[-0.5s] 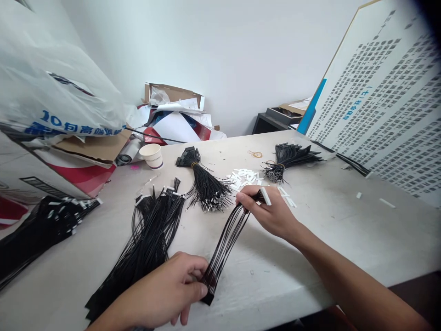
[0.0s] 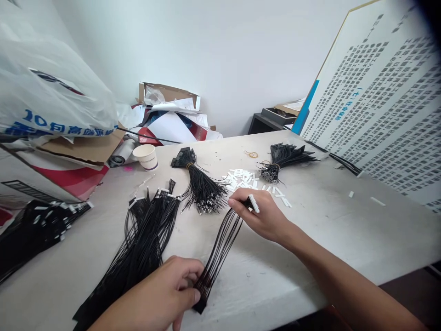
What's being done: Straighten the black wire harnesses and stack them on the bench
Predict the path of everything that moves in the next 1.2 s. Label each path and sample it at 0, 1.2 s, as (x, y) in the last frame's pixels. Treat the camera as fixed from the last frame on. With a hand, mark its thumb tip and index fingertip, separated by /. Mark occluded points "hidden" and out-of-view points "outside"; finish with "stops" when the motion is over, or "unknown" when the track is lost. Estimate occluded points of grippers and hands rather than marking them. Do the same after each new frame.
black wire harness with white connector: (221, 245) (220, 235)
left hand: (201, 299)/(199, 295) (206, 279)/(197, 299)
right hand: (229, 199)/(234, 209) (252, 179)/(248, 185)

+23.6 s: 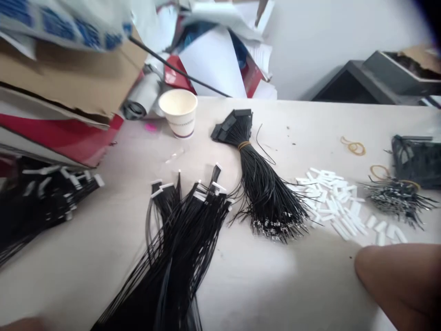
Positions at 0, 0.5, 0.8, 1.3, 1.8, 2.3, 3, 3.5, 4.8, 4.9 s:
black wire harness with white connector: hidden hidden hidden outside outside (130, 219) (128, 220) (139, 209) (15, 256) (26, 255)

